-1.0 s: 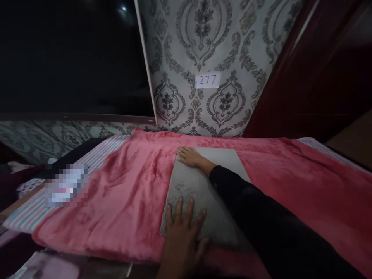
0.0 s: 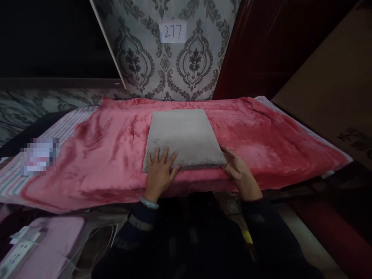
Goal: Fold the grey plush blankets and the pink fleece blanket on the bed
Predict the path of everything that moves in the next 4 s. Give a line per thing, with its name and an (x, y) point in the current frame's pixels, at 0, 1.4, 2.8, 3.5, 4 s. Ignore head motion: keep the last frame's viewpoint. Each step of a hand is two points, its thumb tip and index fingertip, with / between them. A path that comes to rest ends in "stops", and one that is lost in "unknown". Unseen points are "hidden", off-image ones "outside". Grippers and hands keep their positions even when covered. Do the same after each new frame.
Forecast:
folded grey plush blanket: (182, 137) (182, 139) (179, 148) (179, 149) (189, 152)
left hand: (177, 166)/(176, 153) (172, 163)/(177, 159) (162, 180)/(174, 169) (137, 148)/(140, 147) (154, 138)/(160, 136)
right hand: (220, 147)/(217, 145) (200, 158)/(203, 151) (203, 145)/(200, 145) (202, 149)/(198, 148) (213, 153)/(207, 153)

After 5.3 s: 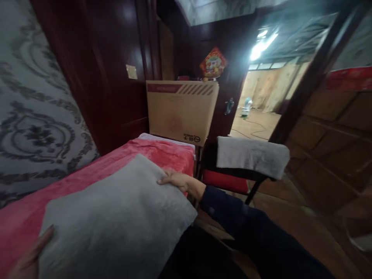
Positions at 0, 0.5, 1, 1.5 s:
folded grey plush blanket: (116, 221) (234, 147) (252, 148) (254, 148)
right hand: (158, 186)/(151, 177) (268, 136)/(262, 128) (276, 142)/(276, 139) (282, 140)/(283, 135)

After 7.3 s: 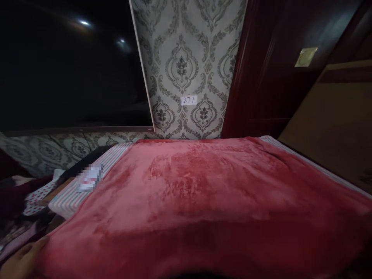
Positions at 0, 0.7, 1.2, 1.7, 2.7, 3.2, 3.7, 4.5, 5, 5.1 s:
pink fleece blanket: hidden (198, 180) (192, 182) (193, 181) (187, 181) (189, 171) (200, 170) (213, 169) stops

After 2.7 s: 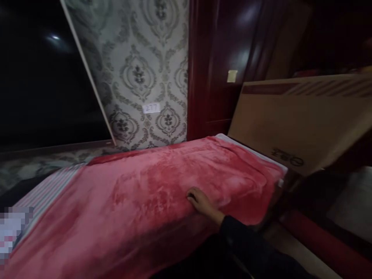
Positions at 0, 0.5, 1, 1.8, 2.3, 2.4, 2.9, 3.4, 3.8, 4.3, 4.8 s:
pink fleece blanket: (163, 194) (163, 182) (174, 178) (186, 173) (183, 175) (185, 174) (182, 176) (184, 175) (185, 174) (188, 170) (186, 170)
right hand: (188, 198)/(186, 199) (240, 171)/(235, 167) unknown

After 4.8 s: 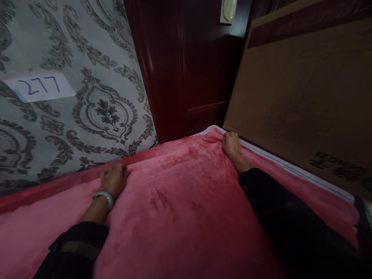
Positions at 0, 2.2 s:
left hand: (127, 172)/(126, 171) (117, 172)/(118, 170)
right hand: (224, 140)/(222, 138) (227, 130)/(223, 129)

